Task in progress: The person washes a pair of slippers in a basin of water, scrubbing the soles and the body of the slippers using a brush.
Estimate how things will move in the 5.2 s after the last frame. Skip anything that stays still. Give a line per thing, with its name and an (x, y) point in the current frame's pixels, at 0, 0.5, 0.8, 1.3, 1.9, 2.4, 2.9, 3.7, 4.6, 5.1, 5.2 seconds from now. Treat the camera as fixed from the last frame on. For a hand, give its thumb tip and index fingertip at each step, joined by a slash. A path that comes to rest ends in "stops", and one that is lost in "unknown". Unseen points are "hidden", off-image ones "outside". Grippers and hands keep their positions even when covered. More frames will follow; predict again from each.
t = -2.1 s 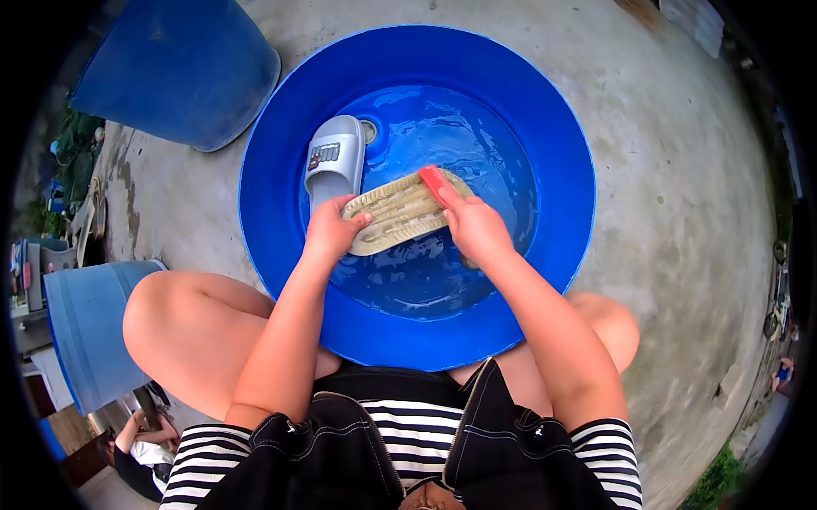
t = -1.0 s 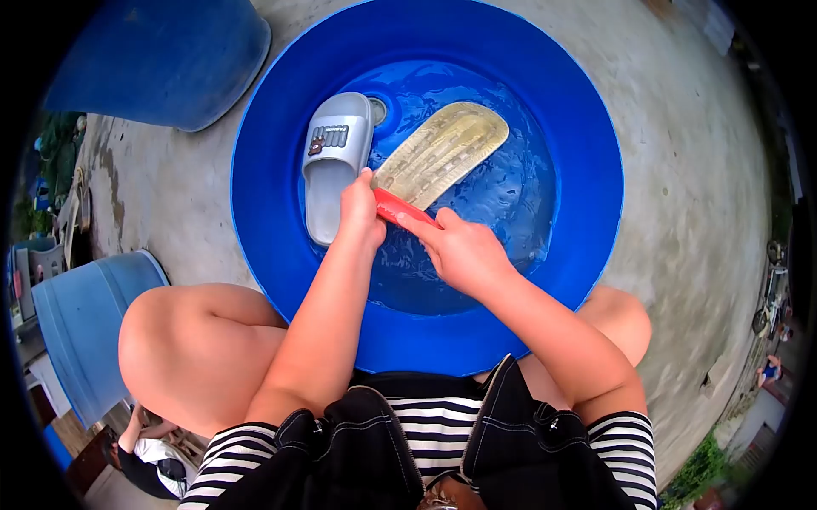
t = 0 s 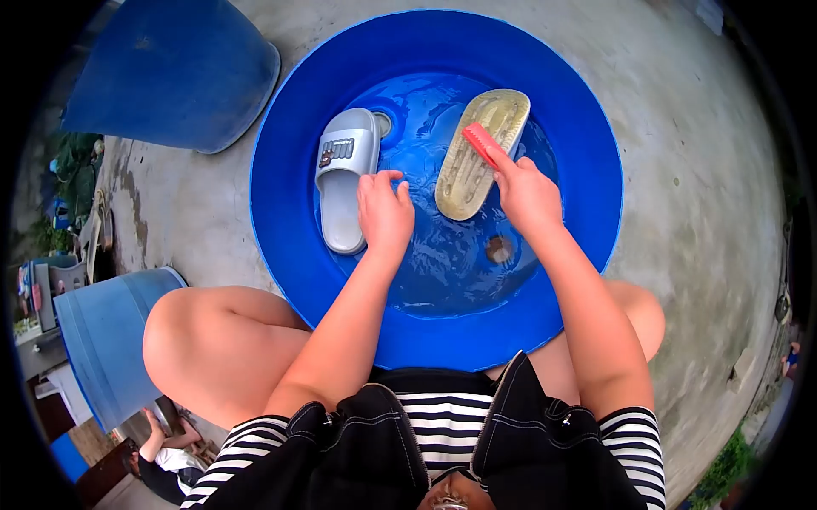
white slide slipper with bear print: (481, 153) (496, 158) (517, 157) stops
white slide slipper with bear print: (346, 178) (348, 161) (384, 173) (426, 238) (427, 216) (444, 222) (448, 228) (454, 229) (444, 224) stops
red scrubbing brush: (486, 147) (522, 152) (474, 129) (439, 187) (455, 172) (458, 178) (437, 190) (481, 161) (472, 177) (434, 203) (452, 187)
left hand: (408, 189)/(393, 176) (368, 204)/(336, 184) (365, 178)/(376, 166) (393, 220)/(409, 221) (387, 207)/(401, 221) (399, 205)/(402, 225) (406, 209)/(401, 223) (409, 209)/(400, 225) (397, 204)/(399, 220) stops
right hand: (500, 177)/(492, 150) (493, 180)/(521, 162) (474, 154)/(485, 128) (457, 207)/(444, 183) (471, 200)/(462, 176) (476, 206)/(466, 181) (459, 221)/(450, 201) (485, 190)/(480, 168) (485, 208)/(481, 185) (455, 235)/(445, 213) (473, 214)/(463, 188)

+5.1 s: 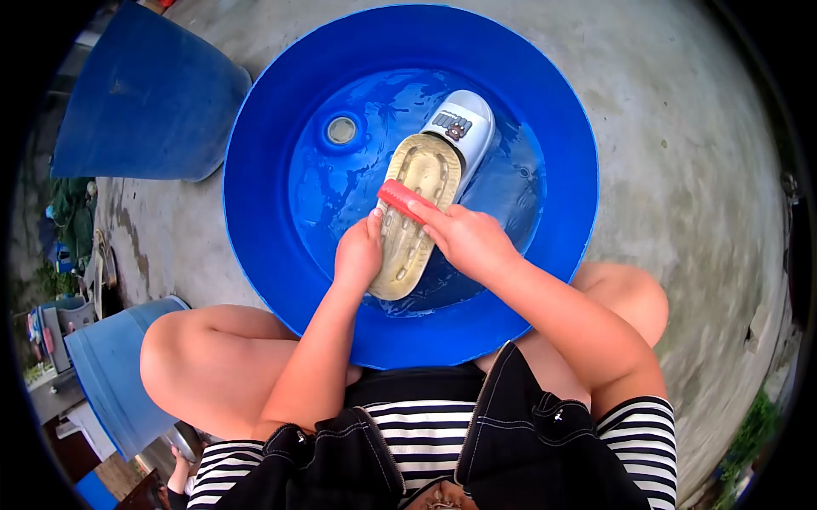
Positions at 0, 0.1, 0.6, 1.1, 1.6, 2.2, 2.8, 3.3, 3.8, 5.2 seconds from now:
white slide slipper with bear print: (414, 218) (415, 218) (415, 217) (414, 248) (412, 241) (410, 244) (409, 244) (412, 242) (436, 227) (404, 196)
red scrubbing brush: (406, 201) (422, 183) (467, 178) (499, 176) (476, 193) (459, 188) (429, 191) (461, 188) (487, 152) (413, 204)
left hand: (375, 206)/(379, 222) (377, 208)/(382, 223) (369, 205)/(384, 220) (388, 231)/(380, 256) (378, 224)/(378, 244) (381, 226)/(375, 244) (381, 227)/(374, 246) (381, 224)/(374, 244) (405, 216)/(408, 227) (369, 213)/(368, 210)
right hand: (431, 230)/(418, 209) (447, 206)/(434, 182) (470, 193)/(467, 175) (498, 190)/(501, 163) (496, 222)/(479, 196) (478, 217)/(462, 197) (455, 214)/(439, 198) (486, 219)/(465, 194) (473, 190)/(491, 175) (439, 235)/(432, 210)

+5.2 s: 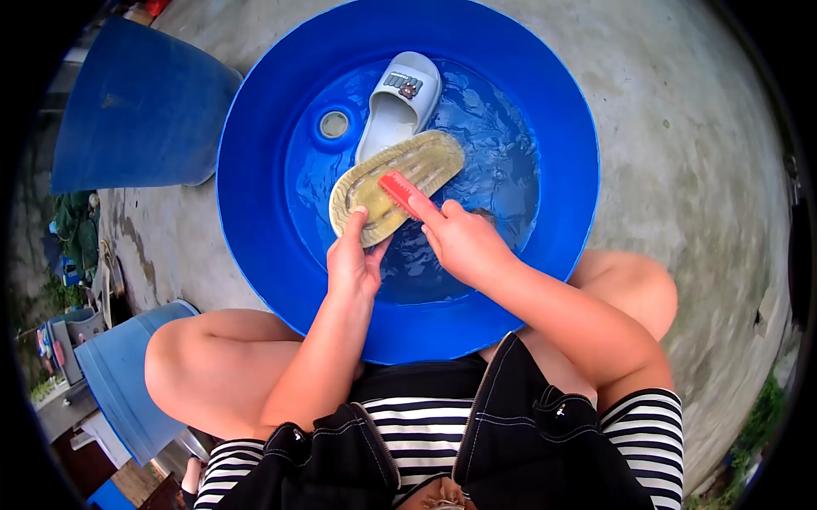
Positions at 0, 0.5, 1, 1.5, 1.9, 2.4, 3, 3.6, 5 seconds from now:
white slide slipper with bear print: (397, 187) (402, 187) (424, 194) stops
red scrubbing brush: (405, 195) (446, 163) (460, 149) (407, 189) (398, 195) (436, 168) (462, 160) (408, 170) (507, 127)
left hand: (362, 206)/(363, 204) (374, 207)/(373, 207) (408, 219)/(398, 207) (403, 219)/(396, 210) stops
right hand: (432, 225)/(424, 200) (465, 187)/(458, 169) (472, 172)/(468, 159) (435, 215)/(420, 196) (428, 223)/(408, 199) (462, 194)/(451, 171) (480, 194)/(472, 164) (405, 199)/(414, 165) (509, 147)/(513, 120)

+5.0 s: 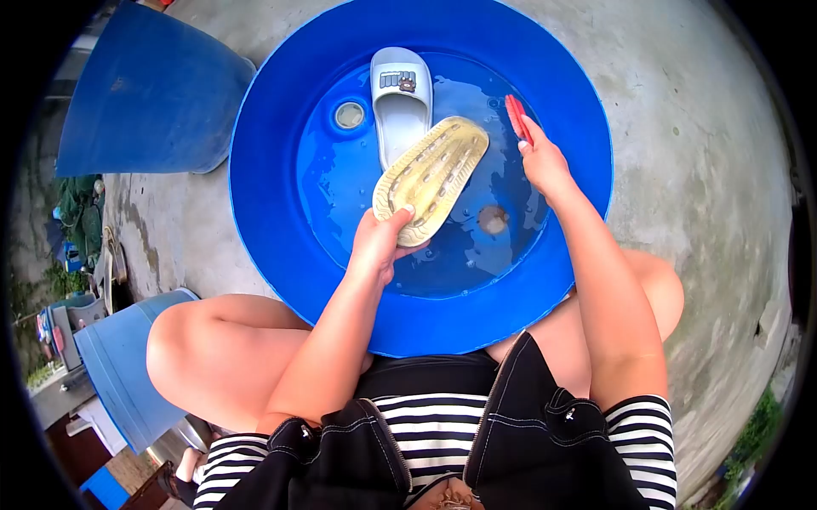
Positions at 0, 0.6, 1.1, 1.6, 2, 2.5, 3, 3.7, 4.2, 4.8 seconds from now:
red scrubbing brush: (518, 122) (483, 144) (414, 181) (408, 166) (436, 156) (479, 131) (425, 162) (465, 141) (392, 196) (472, 134)
right hand: (519, 141)/(524, 115) (494, 168)/(483, 148) (442, 214)/(421, 191) (438, 203)/(419, 174) (455, 191)/(439, 166) (484, 152)/(482, 129) (448, 195)/(432, 174) (470, 171)/(461, 152) (428, 225)/(410, 206) (479, 170)/(473, 142)

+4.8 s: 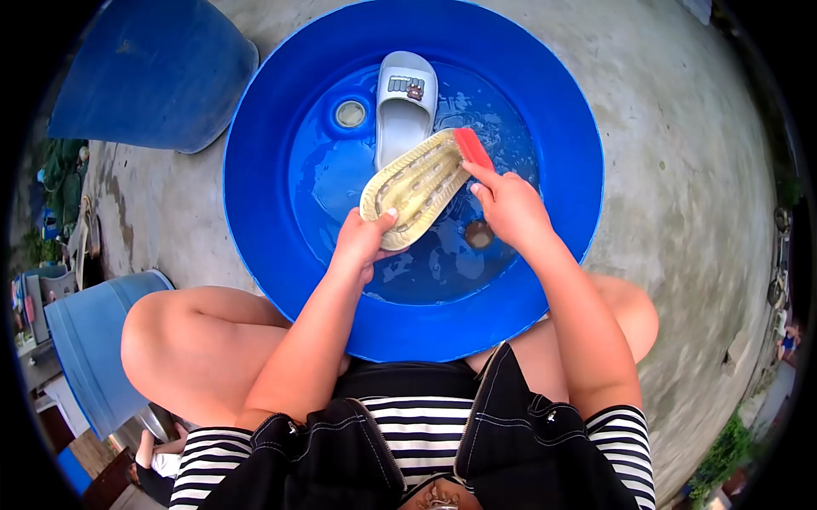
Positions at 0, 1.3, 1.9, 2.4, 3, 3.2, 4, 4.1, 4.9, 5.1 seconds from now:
white slide slipper with bear print: (416, 187) (419, 185) (414, 190) (394, 180) (382, 191) (382, 173) (402, 174) (401, 171) (388, 161) (387, 161)
red scrubbing brush: (474, 153) (475, 169) (434, 152) (480, 135) (444, 178) (397, 170) (409, 173) (440, 152) (421, 132) (437, 127)
left hand: (396, 209)/(394, 203) (384, 202)/(389, 201) (362, 169)/(384, 188) (396, 187)/(366, 180) (370, 180)/(361, 173) (368, 183)/(361, 173) (405, 206)/(404, 191) (403, 201)/(400, 181) (390, 195)/(388, 181) (387, 195)/(386, 181)
right hand: (475, 189)/(472, 160) (491, 196)/(482, 184) (449, 203)/(444, 149) (482, 167)/(487, 142) (456, 214)/(452, 184) (420, 227)/(415, 186) (436, 223)/(427, 191) (458, 194)/(454, 162) (441, 172)/(435, 146) (455, 162)/(450, 139)

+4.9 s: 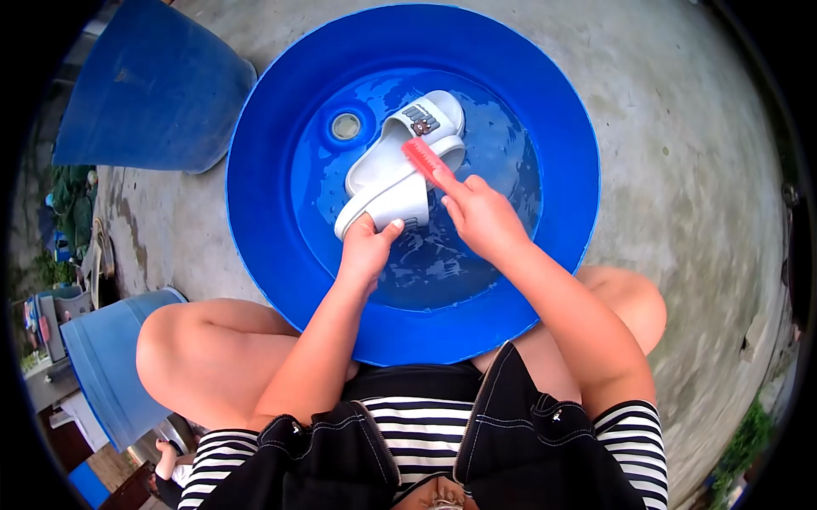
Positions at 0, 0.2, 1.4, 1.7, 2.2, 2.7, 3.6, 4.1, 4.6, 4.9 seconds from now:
white slide slipper with bear print: (400, 190) (398, 190) (401, 188) (402, 191) (406, 191) (417, 205) (412, 212) (404, 215) (400, 227) (398, 230)
red scrubbing brush: (429, 164) (443, 157) (493, 149) (455, 152) (406, 209) (508, 158) (465, 164) (454, 177) (431, 222) (416, 240)
left hand: (403, 222)/(400, 207) (401, 222)/(398, 207) (402, 220)/(401, 205) (402, 216)/(400, 203) (402, 223)/(400, 211) (394, 209)/(398, 204) (359, 208)/(374, 204) (366, 210)/(328, 207) (412, 262)/(365, 208) (410, 261)/(365, 211)
right hand: (448, 201)/(442, 177) (461, 190)/(455, 167) (496, 172)/(499, 152) (467, 188)/(466, 159) (433, 249)/(418, 221) (509, 186)/(515, 163) (478, 195)/(475, 173) (474, 205)/(464, 187) (456, 243)/(444, 227) (446, 251)/(432, 238)

